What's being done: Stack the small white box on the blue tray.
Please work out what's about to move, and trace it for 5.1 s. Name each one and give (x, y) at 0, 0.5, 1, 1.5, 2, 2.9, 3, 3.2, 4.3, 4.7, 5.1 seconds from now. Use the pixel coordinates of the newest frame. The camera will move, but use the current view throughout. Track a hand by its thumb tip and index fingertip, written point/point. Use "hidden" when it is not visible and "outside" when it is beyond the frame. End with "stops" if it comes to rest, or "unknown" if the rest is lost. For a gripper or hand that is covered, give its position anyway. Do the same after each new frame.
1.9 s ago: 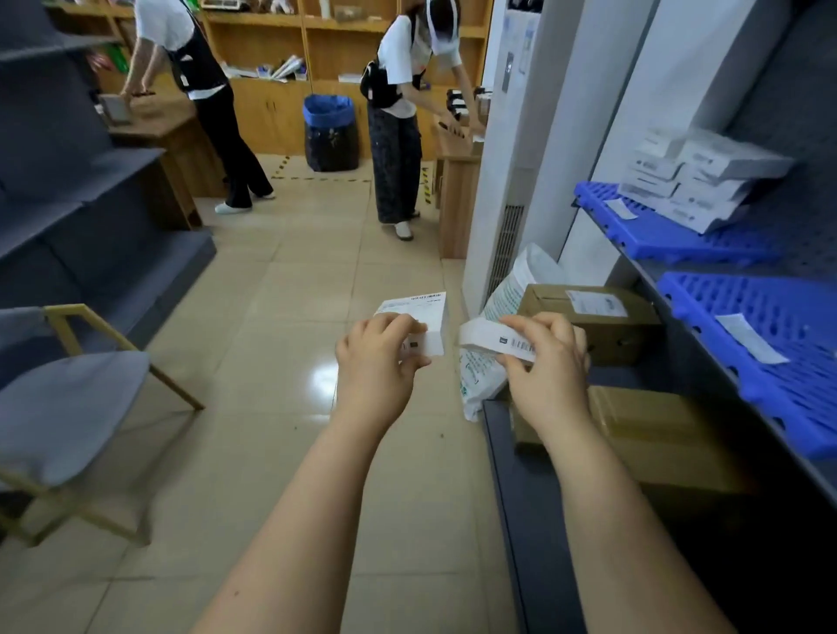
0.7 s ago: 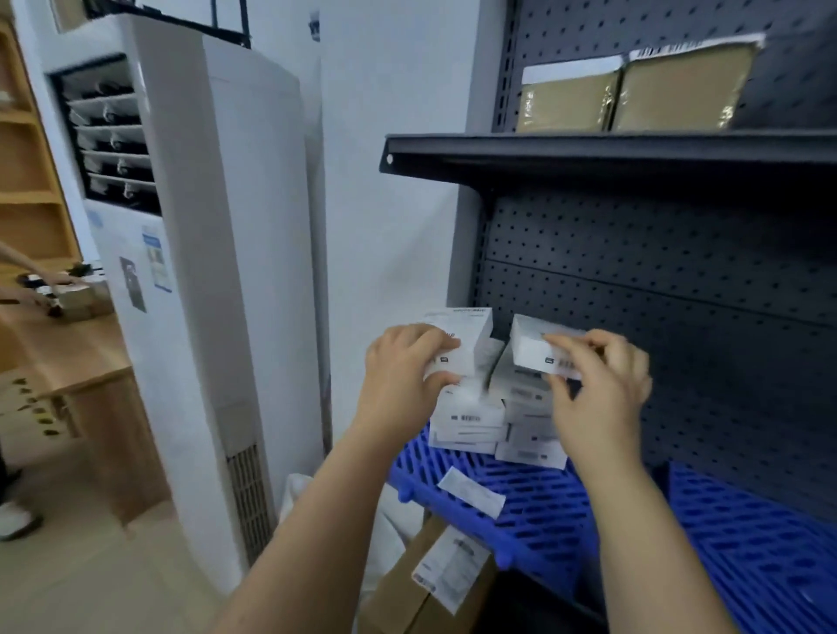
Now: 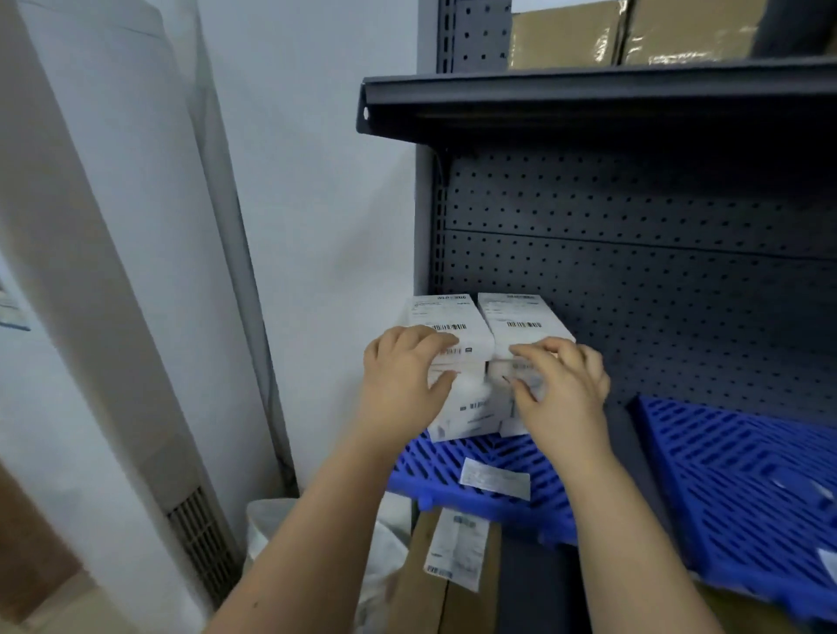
left hand: (451, 371)/(451, 338) (428, 479)/(438, 429) (538, 626)/(545, 532) unknown
right hand: (518, 381)/(513, 352) (509, 519)/(511, 461) outside/(656, 611) unknown

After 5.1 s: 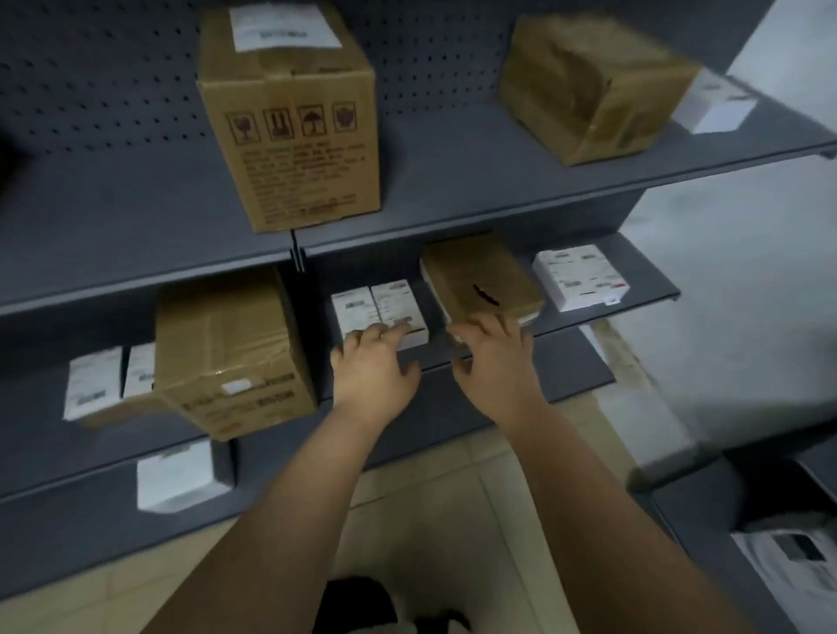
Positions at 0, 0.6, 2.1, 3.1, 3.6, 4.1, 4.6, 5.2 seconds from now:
small white box with shipping label: (356, 312) (356, 312) (383, 360) (224, 577) outside hidden hidden hidden
small white box with shipping label: (399, 310) (399, 310) (427, 355) (292, 471) outside outside hidden hidden
left hand: (414, 357)/(408, 318) (396, 349)/(383, 319) (418, 389)/(404, 364) (312, 542)/(262, 530) outside unknown
right hand: (459, 357)/(449, 325) (419, 348)/(410, 319) (418, 397)/(422, 357) (330, 538)/(287, 483) outside unknown

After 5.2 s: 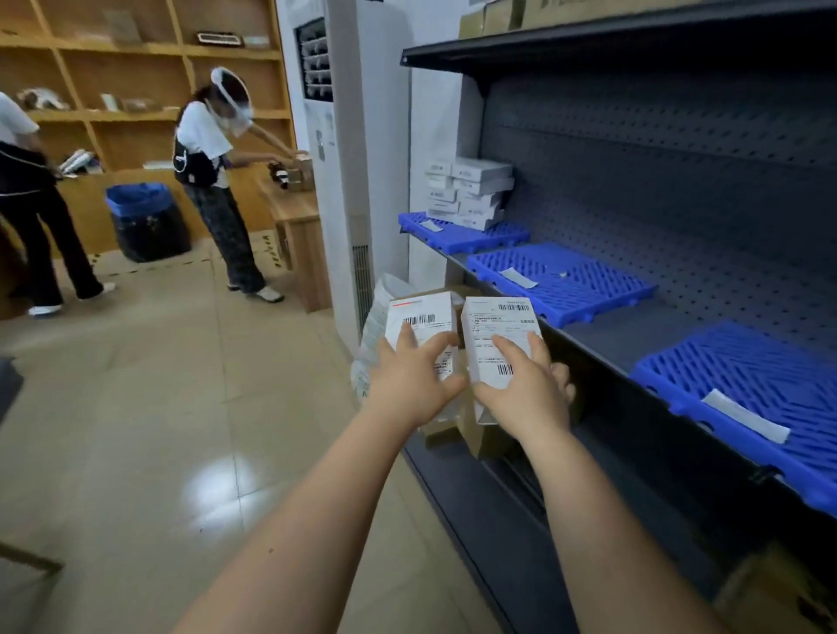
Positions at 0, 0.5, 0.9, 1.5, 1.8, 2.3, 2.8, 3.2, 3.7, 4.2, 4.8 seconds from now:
small white box with shipping label: (422, 336) (548, 268) (703, 292) (774, 329) (766, 333) (765, 338) (757, 330) (739, 350) stops
small white box with shipping label: (502, 344) (637, 304) (807, 339) outside outside outside outside outside stops
left hand: (460, 371)/(457, 341) (568, 292)/(577, 267) (727, 319)/(745, 299) (790, 346)/(813, 338) (789, 349)/(809, 339) (785, 357)/(809, 347) (792, 375)/(809, 353) (808, 500)/outside unknown
right hand: (472, 377)/(494, 332) (594, 322)/(632, 281) (761, 343)/(813, 311) outside outside outside outside outside unknown

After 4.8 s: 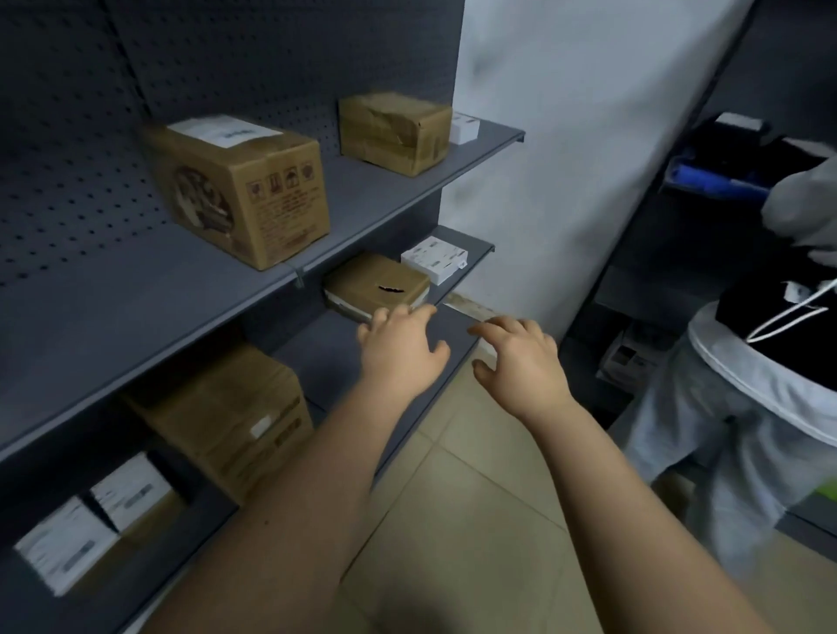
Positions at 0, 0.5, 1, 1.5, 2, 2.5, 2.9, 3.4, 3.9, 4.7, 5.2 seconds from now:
small white box with hang tab: (426, 264) (426, 264) (426, 264) (426, 264) (426, 264) (433, 272) (444, 241) (403, 278) (334, 491) hidden hidden
small white box with hang tab: (445, 255) (445, 255) (445, 255) (445, 255) (445, 255) (449, 262) (470, 234) (420, 255) (340, 389) hidden hidden
left hand: (444, 336)/(431, 300) (475, 273)/(458, 251) (468, 252)/(458, 239) (461, 265)/(450, 254) (461, 276)/(443, 260) (462, 275)/(449, 267) (477, 245)/(461, 236) (439, 269)/(419, 261) (379, 431)/(343, 439) unknown
right hand: (478, 359)/(470, 323) (492, 280)/(482, 260) (481, 260)/(473, 248) (469, 259)/(463, 248) (462, 267)/(454, 254) (458, 273)/(452, 256) (475, 240)/(472, 229) (444, 265)/(422, 248) (392, 401)/(337, 384) unknown

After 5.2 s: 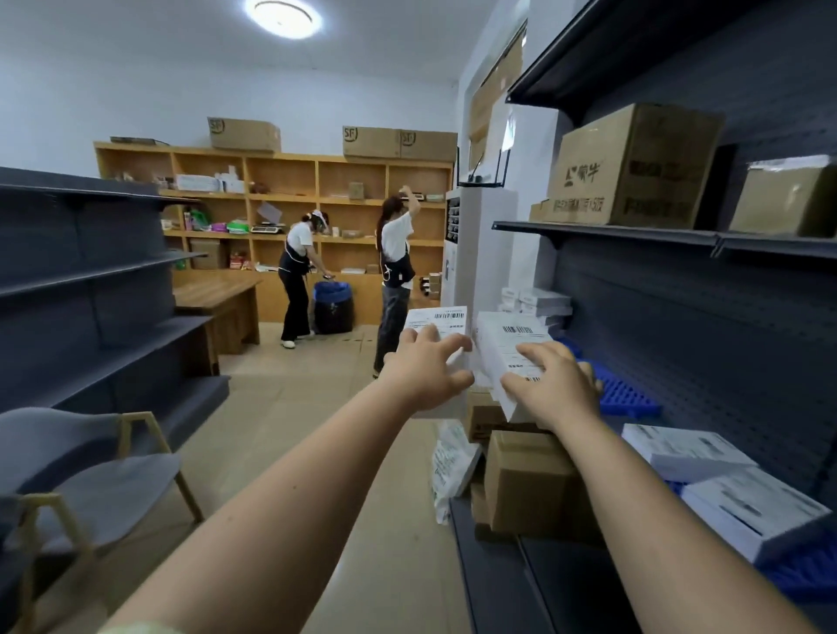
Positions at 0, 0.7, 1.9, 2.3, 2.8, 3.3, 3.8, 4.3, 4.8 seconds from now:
small white box with hang tab: (438, 344) (604, 339) (682, 425) stops
small white box with hang tab: (517, 356) (663, 353) (779, 482) stops
left hand: (467, 370)/(468, 343) (611, 349)/(623, 337) (706, 430)/(740, 403) (750, 540)/(831, 517) unknown
right hand: (506, 372)/(517, 341) (645, 358)/(672, 344) (714, 426)/(767, 413) (744, 591)/outside unknown

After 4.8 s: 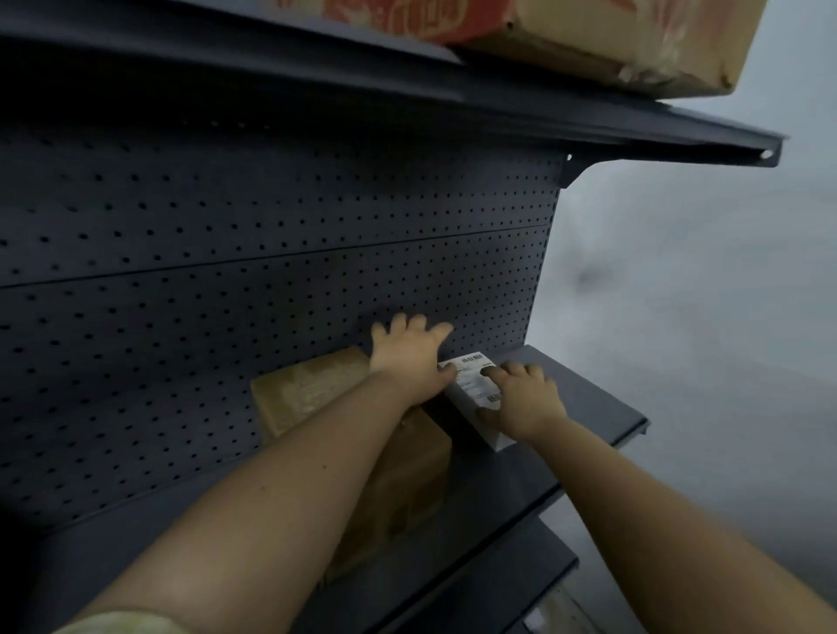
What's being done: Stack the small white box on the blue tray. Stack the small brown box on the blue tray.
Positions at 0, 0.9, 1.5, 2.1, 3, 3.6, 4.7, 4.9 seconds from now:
small white box with barcode label: (479, 392) (485, 331) outside hidden hidden hidden hidden hidden
left hand: (454, 358)/(449, 318) (438, 341)/(434, 312) outside unknown
right hand: (475, 406)/(484, 363) (481, 372)/(493, 332) outside unknown

